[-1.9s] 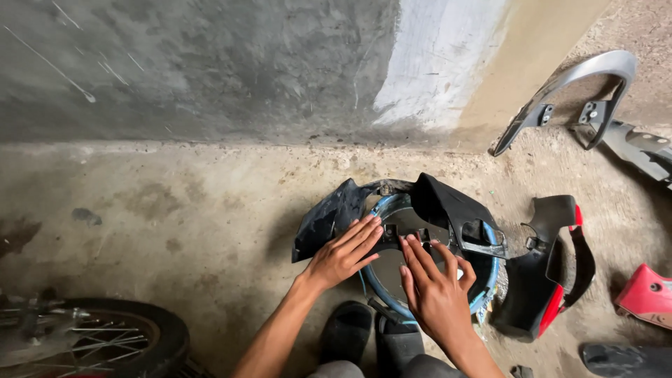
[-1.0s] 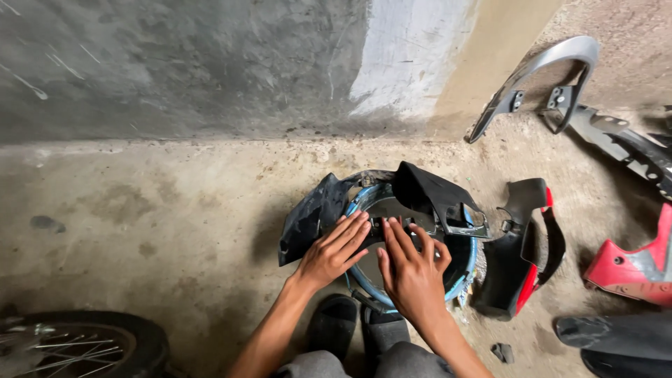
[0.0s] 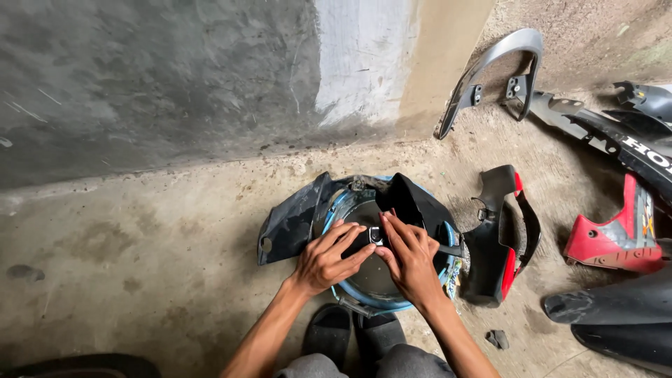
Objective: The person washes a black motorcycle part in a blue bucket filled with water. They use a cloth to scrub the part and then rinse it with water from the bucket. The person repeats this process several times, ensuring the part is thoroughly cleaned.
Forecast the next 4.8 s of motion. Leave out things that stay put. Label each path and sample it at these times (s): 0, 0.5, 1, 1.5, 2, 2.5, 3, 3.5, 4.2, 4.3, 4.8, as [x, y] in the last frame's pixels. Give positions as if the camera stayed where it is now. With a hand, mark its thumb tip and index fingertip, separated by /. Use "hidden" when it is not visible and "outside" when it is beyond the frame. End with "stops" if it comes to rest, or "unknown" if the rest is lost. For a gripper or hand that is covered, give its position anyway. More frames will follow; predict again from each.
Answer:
black plastic motorcycle fairing: [374, 231] [390, 231] [396, 231] stops
left hand: [363, 252]/[375, 246] [380, 255]/[388, 243] [387, 252]/[389, 218] [386, 250]/[389, 217] [386, 249]/[389, 218] [386, 251]/[389, 219] [386, 251]/[389, 219] [384, 250]/[388, 218] [388, 248]/[394, 223] stops
right hand: [375, 248]/[383, 217] [386, 248]/[395, 214] [401, 267]/[408, 237] [404, 262]/[407, 232] [400, 245]/[403, 220] [399, 236]/[404, 213] [400, 231]/[404, 209] [400, 234]/[402, 211] [403, 257]/[407, 229] [401, 237]/[405, 214] [403, 232]/[406, 211]

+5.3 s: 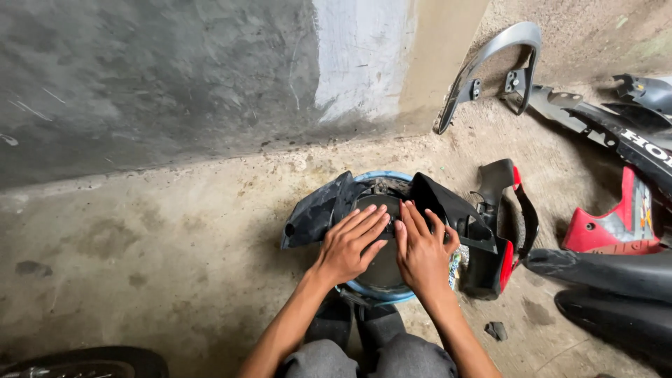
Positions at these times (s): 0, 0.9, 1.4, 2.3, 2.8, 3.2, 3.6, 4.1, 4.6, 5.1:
right hand: [398, 225]/[403, 205] [401, 226]/[406, 203] [401, 229]/[404, 206] [401, 228]/[406, 208] [405, 244]/[407, 221] [405, 245]/[407, 221] [404, 232]/[406, 208] [406, 241]/[408, 216] [408, 253]/[409, 230] [407, 254]/[410, 229]

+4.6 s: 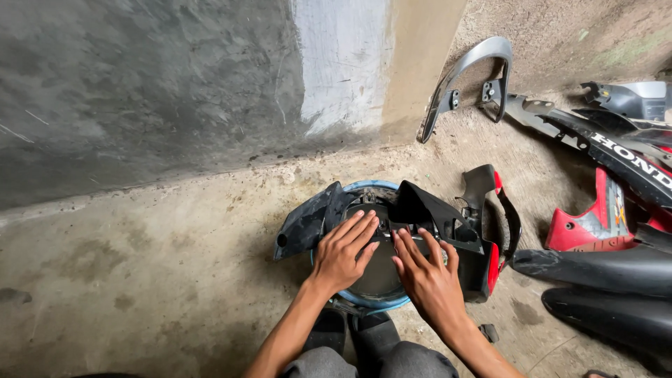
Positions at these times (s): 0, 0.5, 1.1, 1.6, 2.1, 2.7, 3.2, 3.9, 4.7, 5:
right hand: [395, 259]/[395, 237] [395, 260]/[396, 235] [390, 238]/[392, 213] [390, 232]/[389, 210] [391, 234]/[394, 213] [401, 269]/[400, 240] [405, 268]/[403, 240] [421, 237]/[419, 216] [429, 243]/[425, 223] [397, 263]/[400, 236]

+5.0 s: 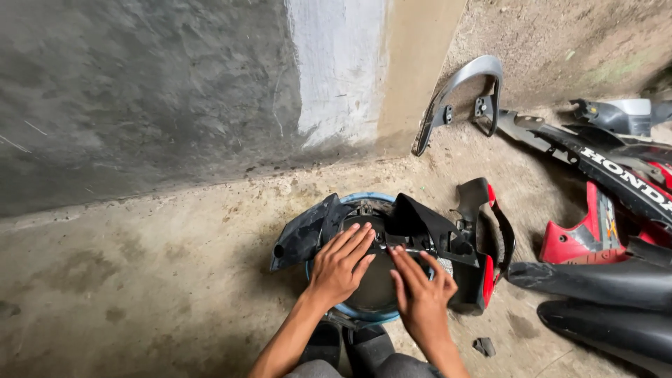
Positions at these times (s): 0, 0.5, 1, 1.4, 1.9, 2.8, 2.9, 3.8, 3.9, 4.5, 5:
right hand: [390, 275]/[393, 248] [403, 276]/[404, 253] [431, 276]/[434, 257] [420, 276]/[423, 255] [431, 277]/[434, 256] [427, 276]/[431, 255] [424, 276]/[428, 255] [422, 273]/[428, 252] [393, 280]/[394, 255] [403, 266]/[403, 243] [401, 258]/[403, 234]

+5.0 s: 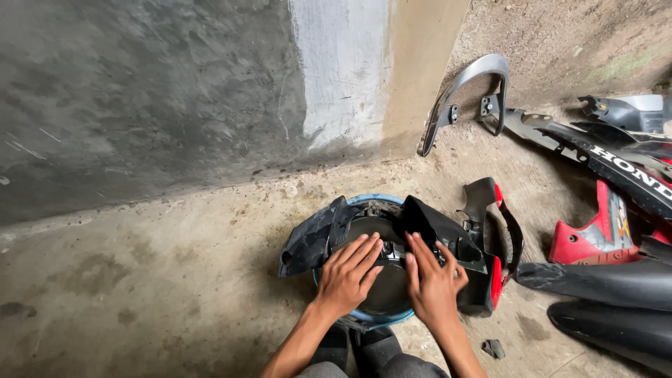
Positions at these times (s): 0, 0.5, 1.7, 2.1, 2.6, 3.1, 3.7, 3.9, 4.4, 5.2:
right hand: [408, 260]/[409, 236] [406, 253]/[407, 232] [421, 287]/[422, 262] [418, 287]/[420, 260] [420, 293]/[422, 266] [427, 290]/[426, 265] [444, 276]/[442, 257] [418, 291]/[416, 267] [416, 294]/[414, 270] [434, 296]/[427, 277]

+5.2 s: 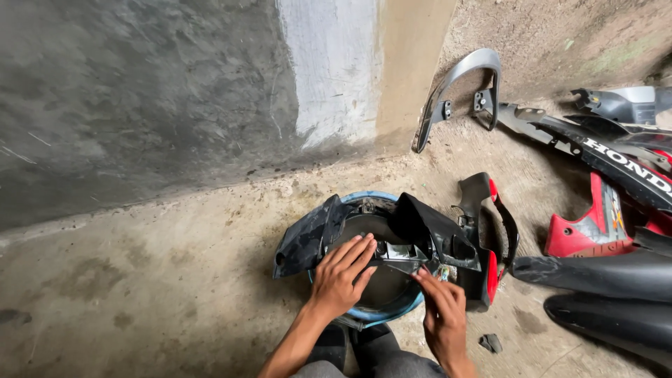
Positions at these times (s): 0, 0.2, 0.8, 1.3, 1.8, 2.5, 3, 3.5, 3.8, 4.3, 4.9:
right hand: [429, 291]/[422, 272] [439, 279]/[436, 264] [420, 291]/[424, 269] [413, 301]/[410, 277] [413, 300]/[413, 277] [433, 283]/[436, 262] [407, 287]/[408, 264] [388, 284]/[385, 262] [422, 284]/[423, 263] [416, 282]/[414, 261] [386, 285]/[382, 264]

